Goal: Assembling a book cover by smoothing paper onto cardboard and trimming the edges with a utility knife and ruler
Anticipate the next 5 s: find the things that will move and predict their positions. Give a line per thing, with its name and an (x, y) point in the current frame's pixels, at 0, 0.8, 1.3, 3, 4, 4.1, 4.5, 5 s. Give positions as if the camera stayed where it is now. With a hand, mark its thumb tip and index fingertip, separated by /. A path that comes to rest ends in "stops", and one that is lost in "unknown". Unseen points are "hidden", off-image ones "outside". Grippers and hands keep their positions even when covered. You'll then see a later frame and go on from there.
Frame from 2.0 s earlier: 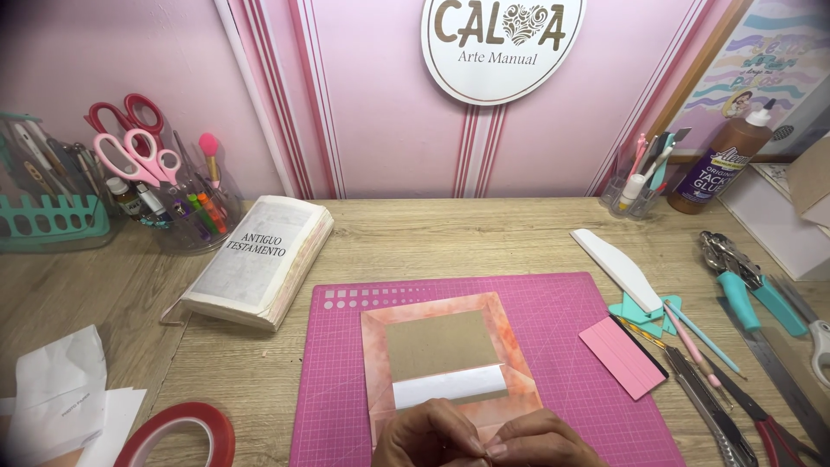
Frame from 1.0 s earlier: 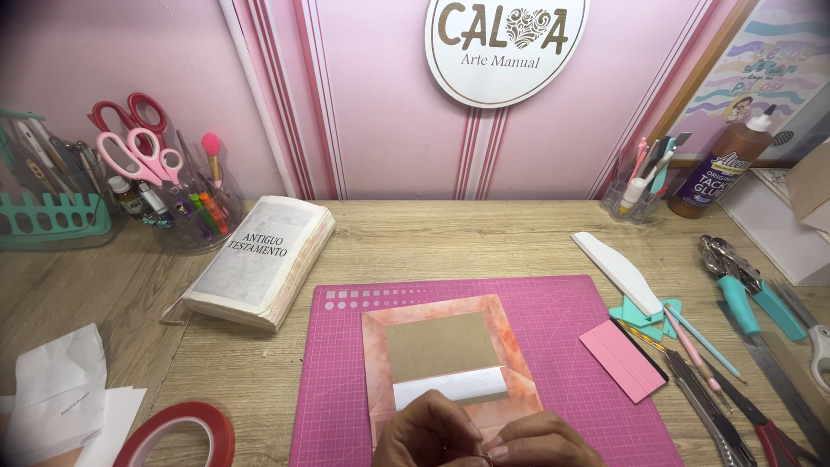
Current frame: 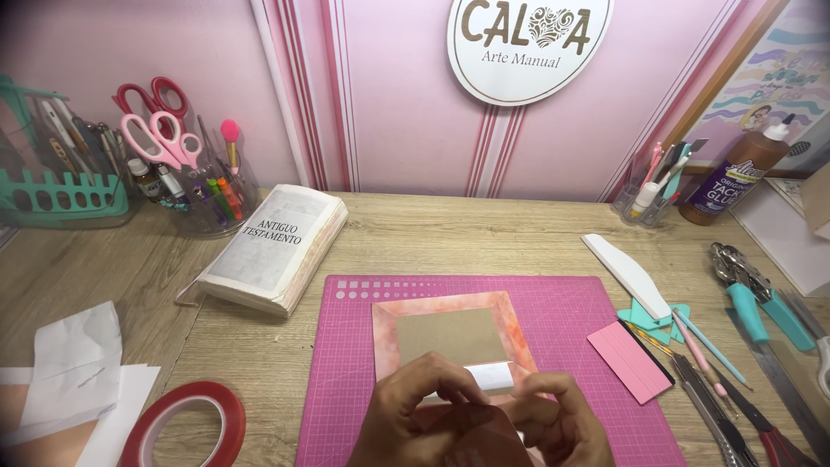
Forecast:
peach printed paper sheet with white lettering: (469, 438) (489, 406) (493, 414) (480, 400) (455, 360) stops
left hand: (485, 417)/(477, 405) (486, 365)/(486, 306) (435, 378)/(453, 376) (429, 401)/(405, 360) (396, 359)/(374, 343) (393, 371)/(374, 358) (393, 390)/(390, 335) (399, 385)/(387, 337)
right hand: (495, 439)/(516, 392) (515, 401)/(514, 358) (516, 404)/(523, 402) (595, 402)/(571, 382) (509, 342)/(529, 320) (507, 340)/(524, 339) (507, 354)/(510, 326) (511, 351)/(513, 312)

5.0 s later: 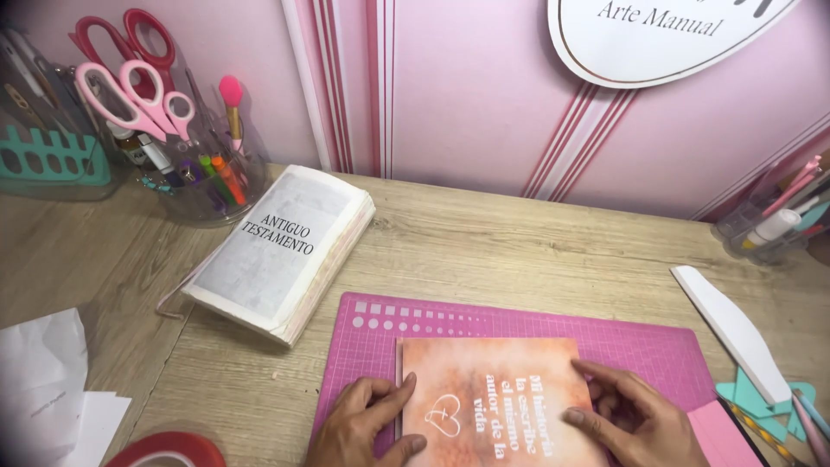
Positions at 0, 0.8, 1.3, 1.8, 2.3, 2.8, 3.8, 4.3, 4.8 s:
left hand: (421, 444)/(411, 379) (407, 427)/(402, 380) (411, 422)/(407, 378) (416, 422)/(409, 377) (414, 418)/(408, 376) (413, 420)/(408, 377) (419, 422)/(411, 371) (420, 409)/(409, 366) (442, 401)/(445, 366)
right hand: (569, 420)/(576, 365) (566, 405)/(568, 359) (565, 404)/(565, 361) (567, 405)/(569, 360) (568, 402)/(565, 360) (566, 403)/(564, 360) (565, 413)/(565, 361) (565, 405)/(565, 357) (554, 401)/(541, 362)

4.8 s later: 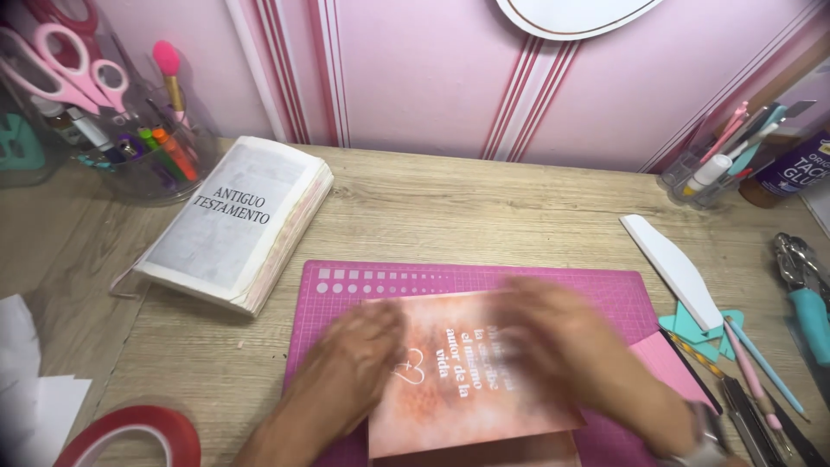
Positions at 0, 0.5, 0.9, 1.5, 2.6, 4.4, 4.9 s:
peach printed paper sheet with white lettering: (467, 370) (465, 368) (467, 367) (469, 357) (483, 356) (473, 381) (473, 381)
pink squeegee with black felt edge: (674, 370) (674, 370) (674, 370) (674, 370) (457, 301) (474, 404) (472, 391)
left hand: (405, 353)/(408, 321) (382, 354)/(394, 318) (379, 356)/(388, 316) (369, 436)/(343, 356) (485, 423)/(486, 434) unknown
right hand: (509, 341)/(495, 307) (499, 388)/(483, 310) (537, 365)/(519, 306) (640, 414)/(614, 367) (471, 302)/(499, 303) (481, 413)/(511, 407) (483, 404)/(497, 400)

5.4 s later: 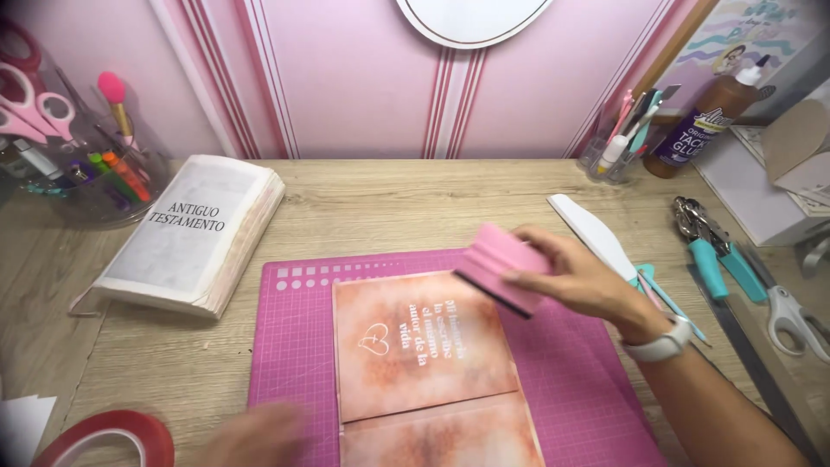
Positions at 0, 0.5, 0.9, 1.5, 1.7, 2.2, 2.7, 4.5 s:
pink squeegee with black felt edge: (502, 269) (571, 325) (558, 326) stops
left hand: (334, 420)/(360, 405) (414, 396)/(415, 395) (412, 380)/(420, 374) (393, 381)/(414, 369) (402, 390)/(412, 381) (358, 425)/(316, 372) (353, 421)/(318, 375) (350, 433)/(346, 401)
right hand: (506, 280)/(496, 251) (565, 337)/(566, 302) (470, 406)/(476, 393) (449, 443)/(422, 414) (451, 435)/(425, 414) (457, 436)/(432, 414) (454, 440)/(431, 412) (448, 442)/(425, 407)

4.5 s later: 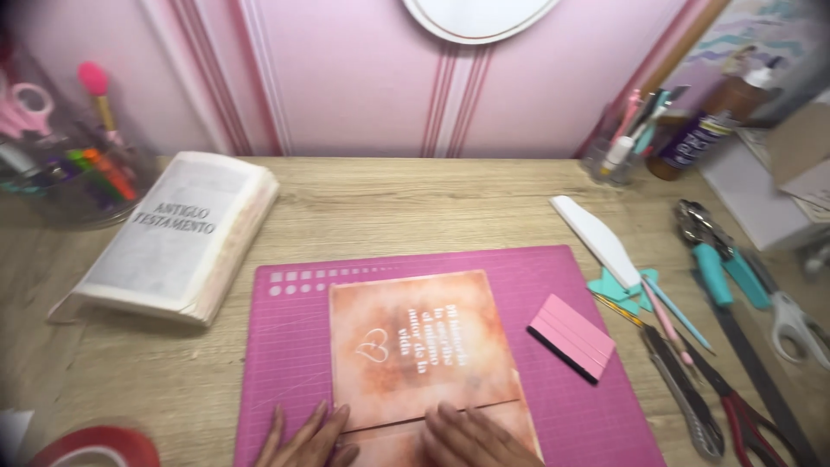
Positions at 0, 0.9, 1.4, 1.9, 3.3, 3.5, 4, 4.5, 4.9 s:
pink squeegee with black felt edge: (571, 337) (571, 337) (571, 337) (571, 337) (571, 337) (571, 337) (571, 337) (529, 320) (472, 382)
left hand: (350, 449)/(345, 415) (352, 446)/(351, 415) (349, 449)/(355, 424) (365, 456)/(360, 426) (487, 442)/(525, 402) (504, 466)/(527, 398) (496, 409)/(512, 367) (363, 347)/(353, 294) (369, 395)/(347, 285)
right hand: (454, 463)/(430, 425) (442, 439)/(421, 399) outside/(350, 386) (366, 388)/(319, 326) (522, 357)/(495, 324) (537, 333)/(508, 304) (586, 306)/(587, 286) (527, 333)/(519, 326) (490, 371)/(464, 363)

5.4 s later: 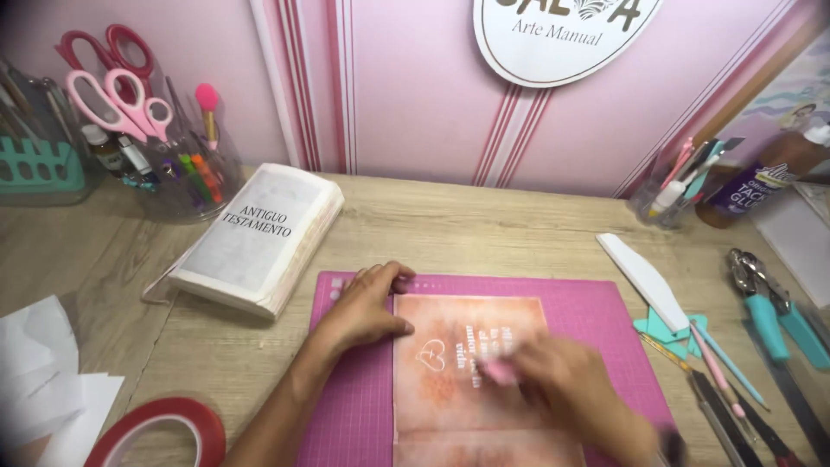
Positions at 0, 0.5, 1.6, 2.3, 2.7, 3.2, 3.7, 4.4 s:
peach printed paper sheet with white lettering: (475, 361) (475, 361) (473, 356) (483, 339) (489, 337) (488, 339) (482, 316) (482, 316)
peach paper-wrapped cardboard book cover: (480, 413) (480, 413) (487, 421) (489, 410) (495, 405) (493, 397) (489, 369) (489, 369)
pink squeegee with black felt edge: (503, 372) (413, 340) (547, 411) (492, 404) (477, 397) (426, 410) (446, 330) (418, 318)
left hand: (407, 327)/(412, 275) (393, 295)/(406, 274) (429, 319)/(420, 280) (447, 326)/(437, 308) (447, 331)/(440, 319) (451, 329)/(442, 309) (390, 301)/(381, 298) (421, 385)/(424, 372)
right hand: (511, 361)/(510, 364) (432, 347)/(425, 339) (561, 408)/(540, 394) (513, 408)/(511, 401) (497, 400)/(487, 393) (448, 402)/(454, 400) (463, 343)/(443, 328) (445, 316)/(420, 300)

